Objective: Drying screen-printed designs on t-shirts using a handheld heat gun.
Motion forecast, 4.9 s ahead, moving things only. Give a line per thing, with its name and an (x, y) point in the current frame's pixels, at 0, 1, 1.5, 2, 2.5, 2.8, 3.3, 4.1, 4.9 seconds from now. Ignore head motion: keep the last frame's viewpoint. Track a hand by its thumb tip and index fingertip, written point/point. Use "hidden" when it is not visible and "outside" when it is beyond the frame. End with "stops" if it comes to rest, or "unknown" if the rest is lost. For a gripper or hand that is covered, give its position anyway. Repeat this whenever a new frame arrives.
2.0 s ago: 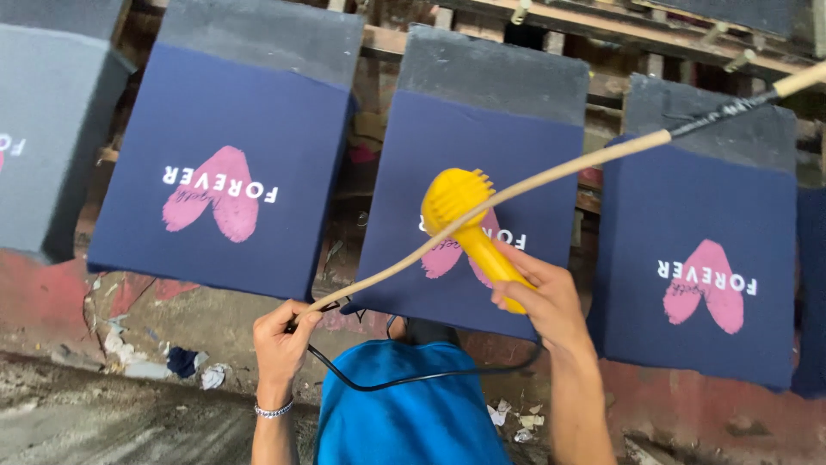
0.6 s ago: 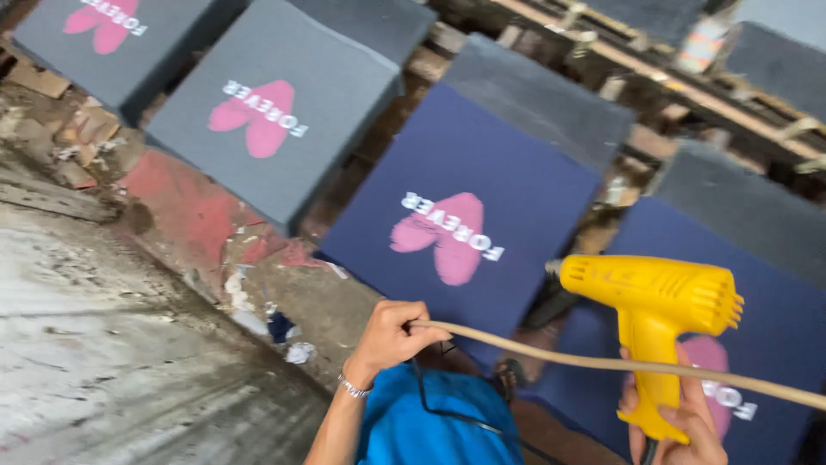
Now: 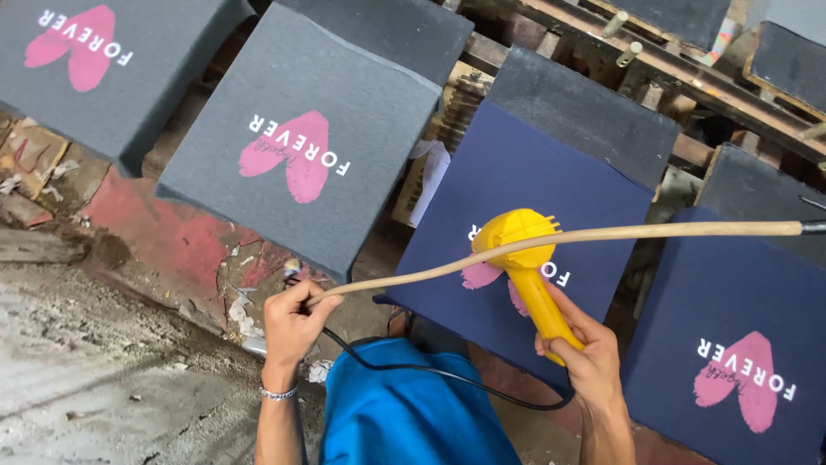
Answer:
yellow heat gun: (523, 258) (507, 247) (517, 241) (533, 232) (537, 259) (548, 266) (567, 266) (590, 271) (613, 304)
tan power cord: (555, 239) (561, 244) (553, 251) (558, 240) (568, 246) (568, 239) (564, 241) (574, 240) (565, 227)
left hand: (343, 297)/(322, 312) (347, 270)/(329, 283) (340, 273)/(323, 282) (351, 274)/(334, 283) (362, 274)/(345, 285) (369, 274)/(351, 284) stops
right hand: (546, 338)/(547, 285) (532, 334)/(539, 280) (535, 329)/(542, 272) (544, 324)/(557, 273) (560, 344)/(569, 292) (565, 352)/(577, 301) (573, 350)/(586, 302) (587, 360)/(605, 312) (619, 388)/(634, 337)

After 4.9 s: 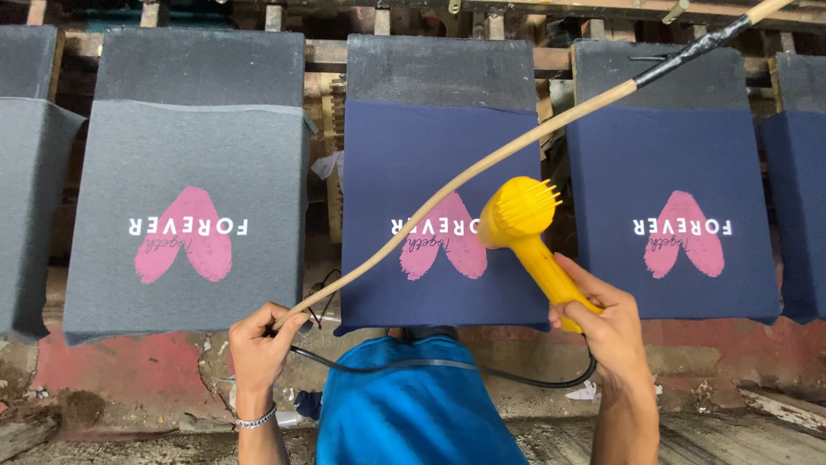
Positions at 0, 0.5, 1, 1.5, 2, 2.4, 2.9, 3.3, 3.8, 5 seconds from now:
yellow heat gun: (525, 232) (538, 216) (548, 229) (465, 213) (507, 231) (567, 226) (251, 224) (175, 221) (99, 225) outside
tan power cord: (458, 182) (466, 188) (467, 183) (470, 181) (469, 191) (483, 231) (323, 327) (212, 354) (137, 397) outside
left hand: (305, 315)/(293, 333) (321, 313)/(308, 331) (322, 313)/(312, 329) (320, 315)/(302, 335) (319, 321)/(306, 341) (328, 345)/(290, 364) (157, 387)/(92, 404) outside outside outside
right hand: (561, 305)/(556, 252) (562, 296)/(565, 246) (584, 309)/(581, 259) (501, 293)/(500, 241) (544, 306)/(544, 259) (587, 306)/(576, 253) (287, 300)/(285, 237) (206, 296)/(208, 237) (133, 297)/(128, 239) outside

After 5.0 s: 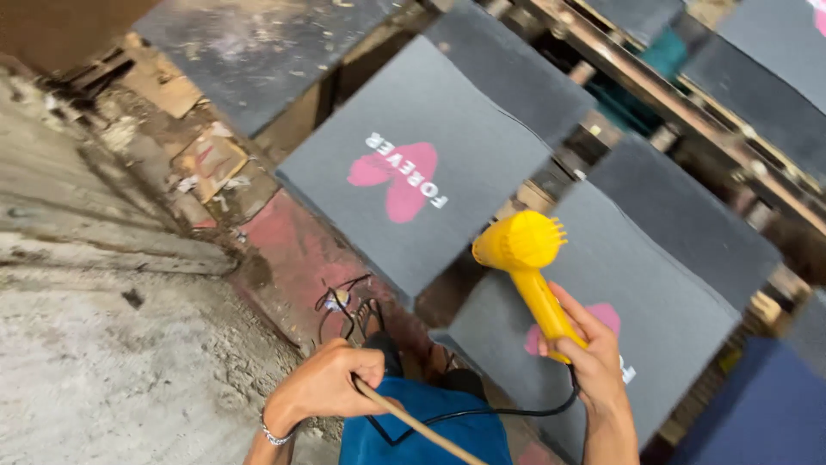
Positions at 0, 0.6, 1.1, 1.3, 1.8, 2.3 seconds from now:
yellow heat gun: (524, 260) (362, 117) (375, 100) (388, 133) (442, 176) (391, 127)
tan power cord: (423, 430) (215, 297) (216, 254) (235, 242) (356, 254) (312, 159)
left hand: (401, 399)/(358, 386) (225, 290)/(197, 278) (157, 212)/(135, 206) (152, 185)/(136, 174) (184, 159)/(166, 150) (134, 97)/(101, 85)
right hand: (556, 346)/(550, 286) (384, 177)/(386, 132) (381, 168)/(392, 127) (400, 195)/(408, 155) (436, 244)/(458, 204) (391, 196)/(406, 154)

